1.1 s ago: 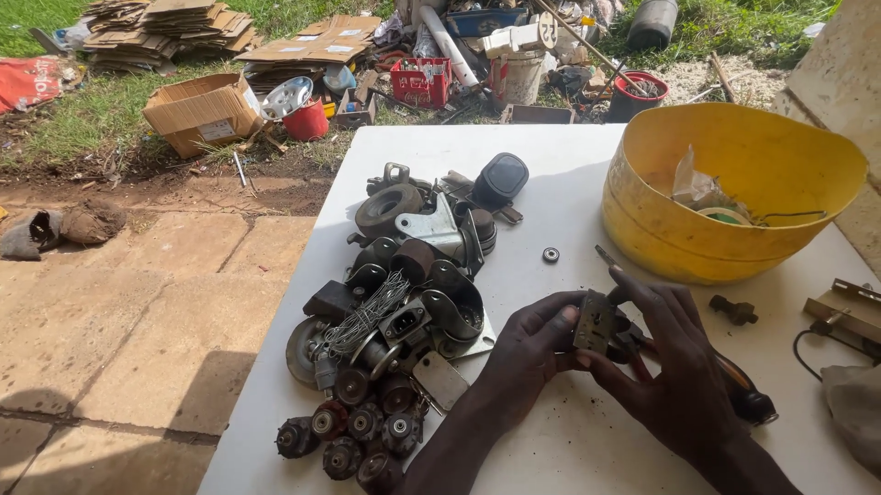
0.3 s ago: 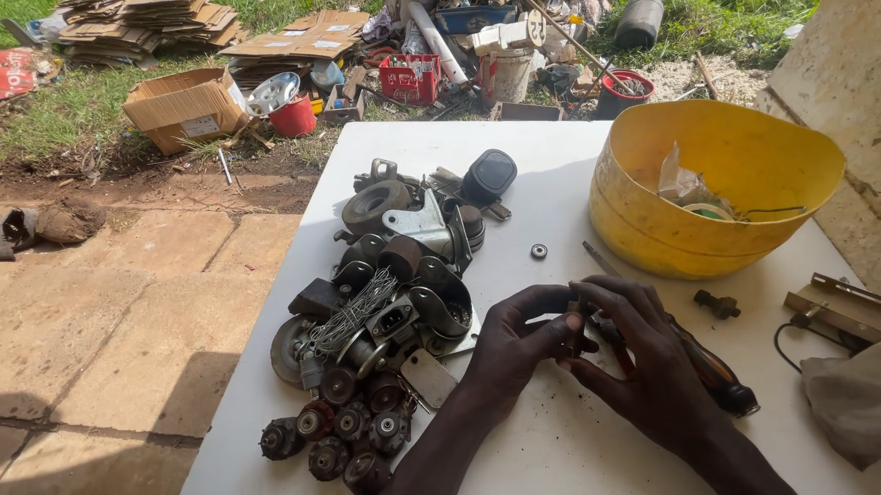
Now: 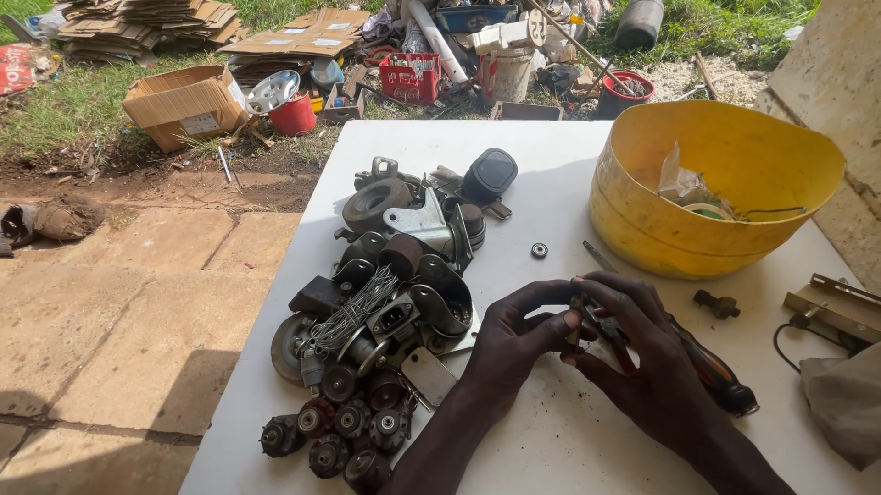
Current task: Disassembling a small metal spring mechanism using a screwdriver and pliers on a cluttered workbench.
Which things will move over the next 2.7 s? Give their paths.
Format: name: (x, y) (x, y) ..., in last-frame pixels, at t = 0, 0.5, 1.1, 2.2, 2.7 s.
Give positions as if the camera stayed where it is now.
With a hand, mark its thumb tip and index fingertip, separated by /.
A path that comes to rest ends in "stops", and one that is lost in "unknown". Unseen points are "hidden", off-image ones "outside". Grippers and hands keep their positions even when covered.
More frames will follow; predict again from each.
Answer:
small flat metal mechanism: (575, 325) (565, 313) (568, 253) (439, 174) (458, 174)
left hand: (578, 315)/(585, 285) (584, 322)/(587, 301) (545, 286)/(571, 274) (576, 297)/(590, 288) (580, 309)/(605, 312)
right hand: (568, 357)/(576, 282) (571, 368)/(570, 283) (578, 259)/(550, 229) (440, 154)/(440, 170) (685, 247)/(680, 230)

